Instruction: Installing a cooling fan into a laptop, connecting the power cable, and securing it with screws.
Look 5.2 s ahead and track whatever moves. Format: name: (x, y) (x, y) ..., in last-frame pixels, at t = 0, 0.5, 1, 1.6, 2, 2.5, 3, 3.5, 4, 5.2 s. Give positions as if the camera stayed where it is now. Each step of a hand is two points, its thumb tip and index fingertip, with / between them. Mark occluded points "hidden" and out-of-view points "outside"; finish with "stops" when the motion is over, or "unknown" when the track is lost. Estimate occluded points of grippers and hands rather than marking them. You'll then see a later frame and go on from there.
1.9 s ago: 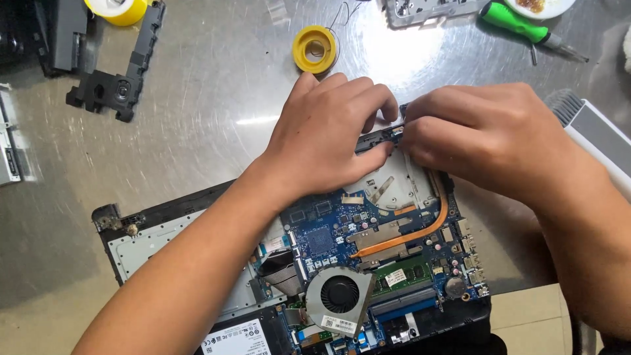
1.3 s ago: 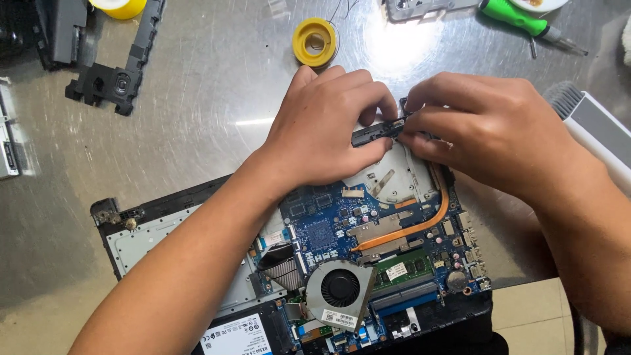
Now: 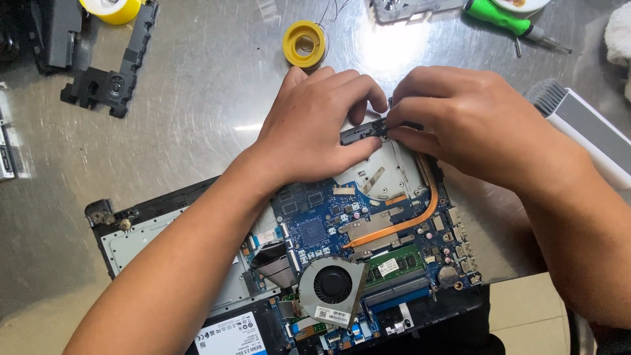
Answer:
left hand: (378, 142)/(380, 116) (379, 142)/(376, 118) (378, 143)/(375, 119) (381, 142)/(376, 120) (378, 134)/(375, 118) (379, 136)/(377, 120) (377, 128)/(376, 119) (366, 113)/(377, 106) (366, 113)/(372, 79) (332, 71)/(306, 11)
right hand: (392, 130)/(399, 123) (392, 132)/(399, 121) (394, 134)/(388, 117) (396, 132)/(396, 116) (399, 133)/(391, 115) (396, 130)/(393, 113) (398, 119)/(395, 105) (387, 126)/(393, 106) (408, 92)/(412, 79) (395, 145)/(394, 82)

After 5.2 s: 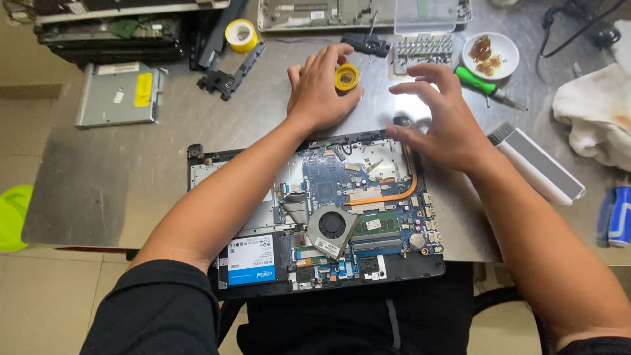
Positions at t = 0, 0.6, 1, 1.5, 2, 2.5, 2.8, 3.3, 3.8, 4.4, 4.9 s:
black plastic laptop speaker: (229, 80) (229, 80) (229, 80) (229, 80) (229, 80) (229, 80) (229, 80) (243, 74) (247, 80) (245, 75) (242, 68)
white and gray cleaning brush: (536, 165) (536, 165) (536, 165) (536, 165) (536, 165) (526, 161) (520, 160) (516, 153) stops
left hand: (360, 89)/(351, 54) (276, 102)/(271, 64) (95, 194)/(46, 164) (106, 180)/(75, 154) (230, 106)/(228, 78) (278, 109)/(284, 84) (277, 103)/(280, 75) (239, 87)/(224, 47) (244, 88)/(236, 49) (239, 85)/(237, 53) (238, 76)/(229, 42)
right hand: (390, 132)/(393, 92) (407, 110)/(413, 72) (412, 111)/(415, 72) (429, 113)/(424, 92) (510, 106)/(541, 77) (522, 190)/(560, 161) (508, 185)/(546, 160) (460, 163)/(513, 135) (482, 150)/(480, 153) (442, 174)/(445, 164) (431, 165)/(475, 118)

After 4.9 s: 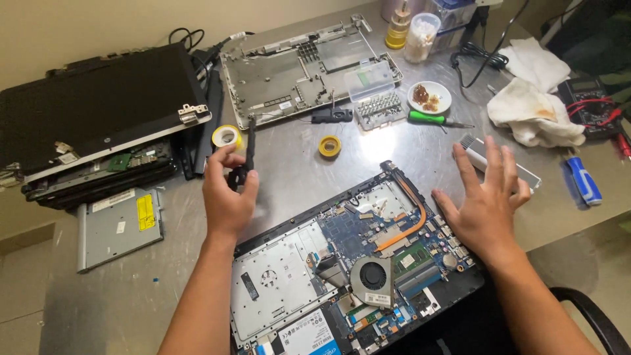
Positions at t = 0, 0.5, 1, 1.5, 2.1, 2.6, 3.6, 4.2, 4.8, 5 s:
black plastic laptop speaker: (246, 166) (253, 176) (251, 179) (251, 178) (251, 180) (249, 180) (248, 180) (235, 200) stops
stained white cloth: (530, 114) (530, 114) (530, 114) (530, 114) (530, 114) (616, 55) (491, 117) (491, 117) hidden hidden
dark gray double-ended pry tool: hidden hidden hidden hidden hidden (505, 118) (475, 115) (371, 133) (374, 140) (374, 140)
left hand: (250, 174)/(237, 149) (258, 186)/(253, 155) (262, 184)/(256, 174) (248, 193)/(246, 169) (261, 183)/(249, 181) (257, 183)/(240, 164) (255, 183)/(251, 164) (315, 227)/(315, 197) (321, 224)/(313, 183) (321, 224)/(314, 182)
right hand: (435, 193)/(454, 146) (437, 195)/(453, 156) (440, 195)/(457, 157) (541, 172)/(572, 145) (528, 141)/(573, 91) (613, 63)/(620, 60) (488, 120)/(493, 116) (373, 147)/(377, 126) (376, 168)/(378, 146) (377, 168)/(379, 144)

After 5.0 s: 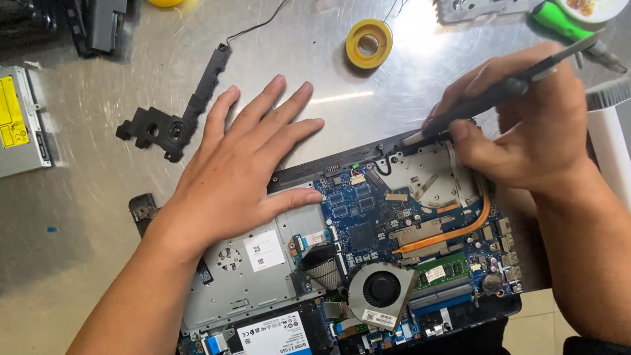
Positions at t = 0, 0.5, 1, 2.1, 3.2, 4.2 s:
dark gray double-ended pry tool: (496, 93) (486, 104) (490, 95) (511, 85) (457, 135) (461, 135)
right hand: (448, 126)/(480, 83) (446, 130)/(477, 85) (448, 119)/(479, 80) (464, 102)/(501, 67) (419, 151)/(443, 115) (420, 149)/(444, 112)

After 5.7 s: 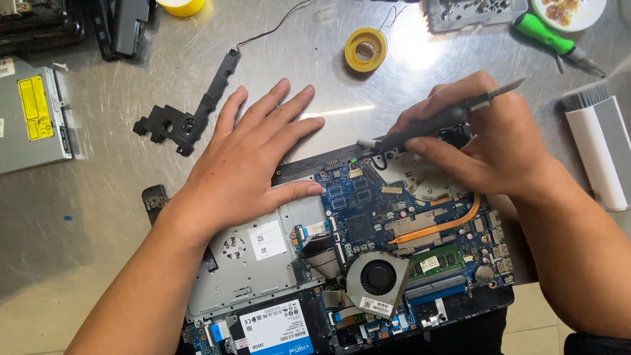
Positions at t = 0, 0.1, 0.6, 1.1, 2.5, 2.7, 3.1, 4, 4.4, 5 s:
dark gray double-ended pry tool: (440, 119) (437, 125) (431, 124) (476, 67) (477, 68) (433, 112) (282, 191) (241, 149) (217, 160) (228, 178)
left hand: (323, 193)/(324, 119) (323, 193)/(324, 119) (323, 192)/(323, 120) (323, 193)/(324, 120) (152, 96)/(205, 55) (146, 88)/(200, 57) (152, 91)/(213, 46) (109, 62)/(164, 39) (33, 75)/(90, 115) (17, 66)/(91, 110)
right hand: (408, 145)/(430, 110) (408, 150)/(425, 115) (407, 154)/(415, 120) (489, 58)/(485, 55) (492, 62)/(452, 70) (439, 91)/(425, 92) (270, 207)/(268, 191) (233, 177)/(227, 145) (209, 187)/(204, 167) (213, 202)/(212, 178)

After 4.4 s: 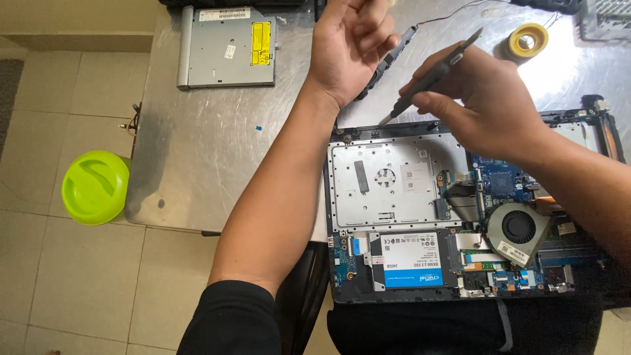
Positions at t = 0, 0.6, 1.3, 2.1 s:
dark gray double-ended pry tool: (432, 76) (436, 91) (449, 83) (506, 72)
left hand: outside/(353, 30) outside/(347, 30) outside/(352, 37) outside/(333, 44)
right hand: (413, 99)/(414, 83) (412, 111)/(420, 91) (432, 100)/(437, 85) (493, 85)/(505, 66)

